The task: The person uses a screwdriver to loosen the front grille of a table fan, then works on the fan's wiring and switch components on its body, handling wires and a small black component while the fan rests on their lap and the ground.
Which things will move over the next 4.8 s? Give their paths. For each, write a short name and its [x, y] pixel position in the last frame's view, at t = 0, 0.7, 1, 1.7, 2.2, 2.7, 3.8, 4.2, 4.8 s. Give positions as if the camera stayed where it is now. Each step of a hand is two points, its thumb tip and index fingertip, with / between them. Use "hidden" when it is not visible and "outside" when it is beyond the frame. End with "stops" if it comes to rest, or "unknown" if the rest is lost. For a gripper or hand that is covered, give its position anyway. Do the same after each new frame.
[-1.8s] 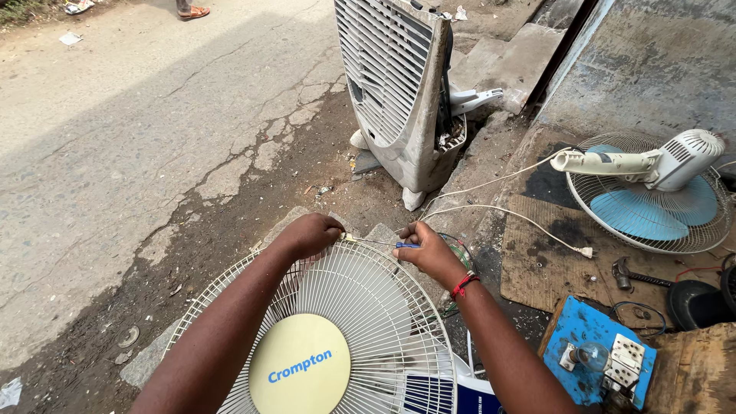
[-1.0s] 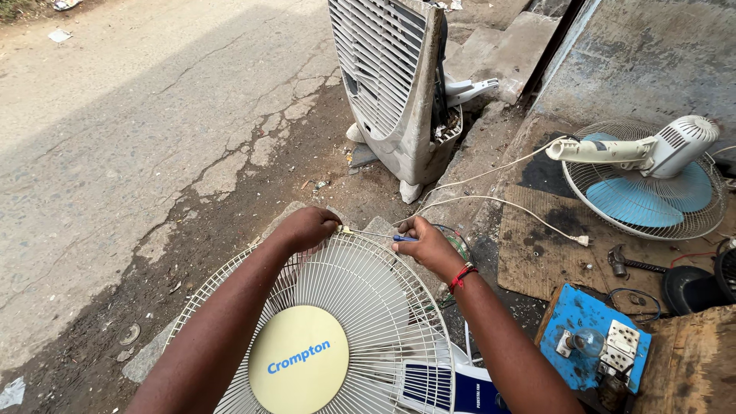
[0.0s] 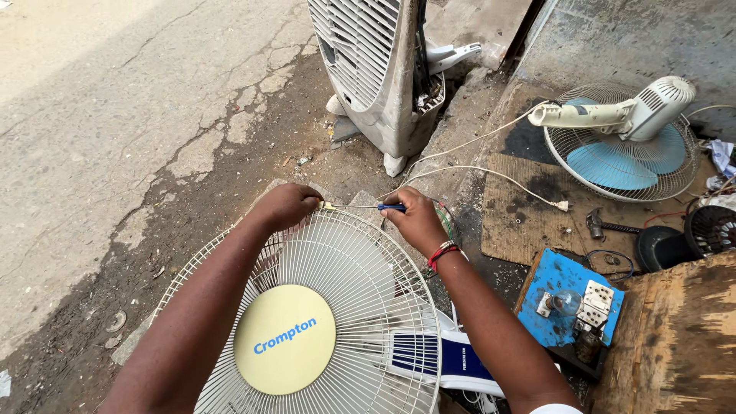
left hand: [316, 202]/[320, 200] [319, 200]/[323, 201] [318, 201]/[323, 201] [320, 201]/[324, 201] [321, 200]/[325, 200] [323, 197]/[320, 198] [331, 197]/[320, 201] stops
right hand: [383, 213]/[387, 206] [385, 210]/[388, 202] [384, 204]/[385, 205] [383, 203]/[388, 208] [386, 204]/[391, 199] [386, 202]/[390, 196] [386, 200]/[390, 200] [382, 207]/[385, 206] [385, 197]/[390, 197]

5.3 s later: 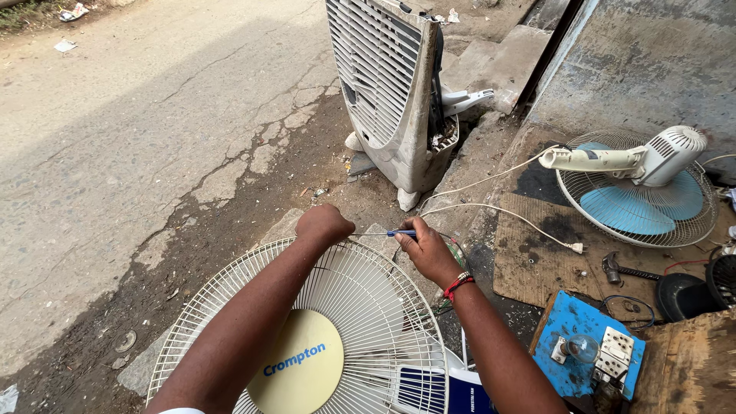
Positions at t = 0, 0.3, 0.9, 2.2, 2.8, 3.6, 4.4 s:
white Crompton fan: [313, 355] [314, 356] [312, 356] [312, 356] [310, 355] [313, 353] [307, 369]
right hand: [397, 232]/[404, 228] [394, 233]/[405, 244] [395, 233]/[403, 249] [394, 233]/[402, 234] [389, 234]/[393, 242] [389, 248]/[395, 245] [390, 248]/[394, 239]

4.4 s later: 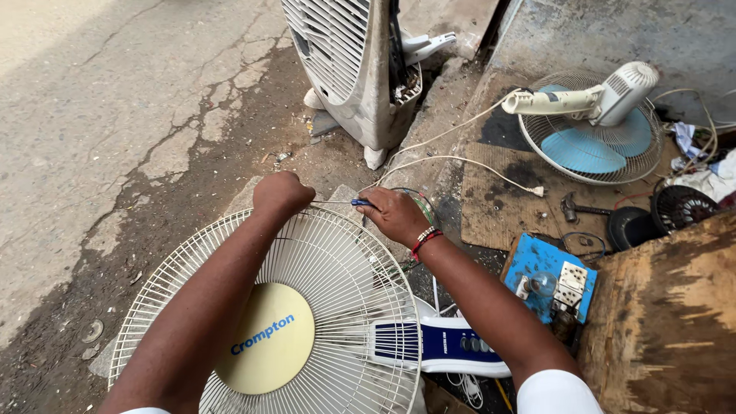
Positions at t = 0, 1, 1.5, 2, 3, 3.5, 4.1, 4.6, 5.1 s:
white Crompton fan: [287, 334] [287, 337] [286, 337] [295, 335] [297, 317] [311, 310] [323, 302] [308, 301] [268, 322]
left hand: [305, 194]/[295, 197] [302, 196]/[293, 195] [302, 195]/[293, 198] [303, 196]/[294, 197] [178, 236]/[174, 256] [185, 250]/[186, 269] [164, 303]/[177, 327] [150, 327]/[174, 335] [82, 348]/[117, 336]
right hand: [358, 207]/[362, 198] [351, 200]/[356, 207] [353, 201]/[358, 196] [353, 195]/[357, 203] [423, 282]/[417, 277] [442, 274]/[435, 271] [452, 271]/[445, 267] [437, 281]/[431, 272] [441, 352]/[459, 321]

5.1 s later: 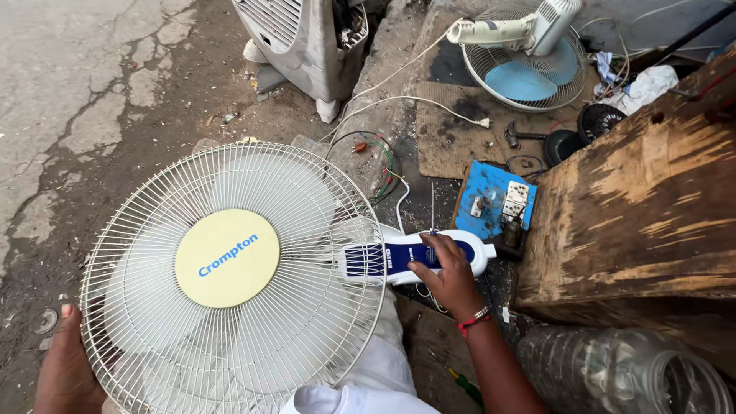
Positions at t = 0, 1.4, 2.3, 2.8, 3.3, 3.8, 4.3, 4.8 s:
white Crompton fan: [247, 262] [240, 245] [257, 220] [290, 235] [338, 213] [365, 195] [376, 195] [399, 171]
left hand: [54, 312]/[90, 299] [58, 271]/[66, 255] [105, 95]/[115, 106] [144, 115]/[155, 135] [264, 83]/[245, 87] [348, 85]/[318, 79] [350, 147]/[319, 133] [385, 169]/[369, 149]
right hand: [412, 265]/[425, 238] [396, 299]/[387, 240] [416, 358]/[398, 292] [442, 367]/[411, 312] [438, 353]/[415, 311] [436, 335]/[407, 322] [456, 319]/[426, 313] [472, 295]/[442, 286]

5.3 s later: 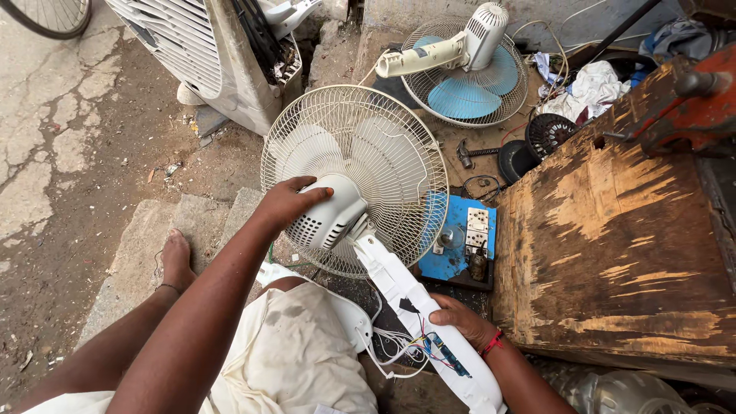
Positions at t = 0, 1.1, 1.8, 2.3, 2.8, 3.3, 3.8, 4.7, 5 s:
white Crompton fan: [351, 209] [363, 215] [364, 211] [363, 212] [361, 208] [363, 209] [369, 214] [364, 214] [358, 213]
left hand: [328, 194]/[314, 182] [362, 166]/[341, 151] [362, 163]/[342, 148] [361, 160]/[343, 145] [340, 135]/[348, 144] [339, 137]/[345, 148] [338, 235]/[341, 232] [410, 330]/[391, 284] [392, 337]/[385, 290]
right hand: [437, 316]/[412, 303] [453, 289]/[434, 299] [451, 278]/[428, 275] [453, 280]/[429, 275] [452, 276]/[430, 271] [456, 276]/[432, 274] [455, 276]/[436, 268] [465, 290]/[458, 278] [483, 305]/[478, 292]

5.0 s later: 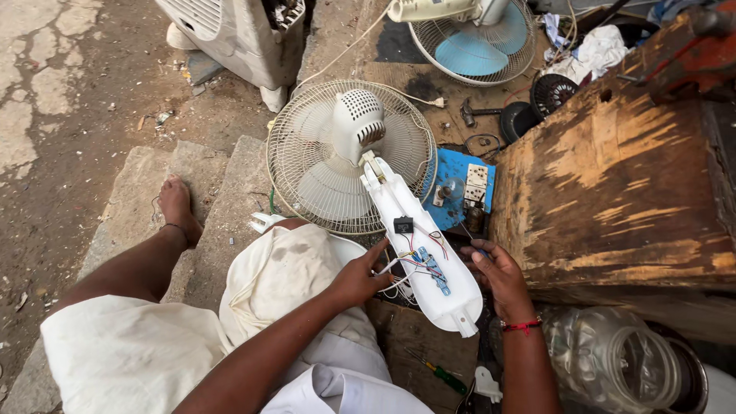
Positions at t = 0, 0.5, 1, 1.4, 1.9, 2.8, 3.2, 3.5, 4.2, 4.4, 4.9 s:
blue-handled screwdriver: [476, 246] [450, 304] [428, 350] stops
left hand: [391, 280]/[385, 239] [376, 268]/[376, 252] [382, 248]/[390, 247] [384, 250]/[390, 241] [381, 221]/[369, 206] [386, 191]/[385, 202] [374, 204]/[373, 213] [376, 225]/[375, 237] [379, 251]/[376, 254] [381, 252]/[377, 252] [373, 254]/[370, 254]
right hand: [478, 254]/[473, 243] [453, 338]/[447, 330] [440, 351]/[436, 338] [460, 284]/[468, 261] [437, 273]/[439, 254] [437, 271]/[436, 253] [436, 268]/[434, 252] [434, 264]/[433, 247] [420, 259]/[433, 233] [397, 261]/[398, 241] [391, 257]/[390, 254]

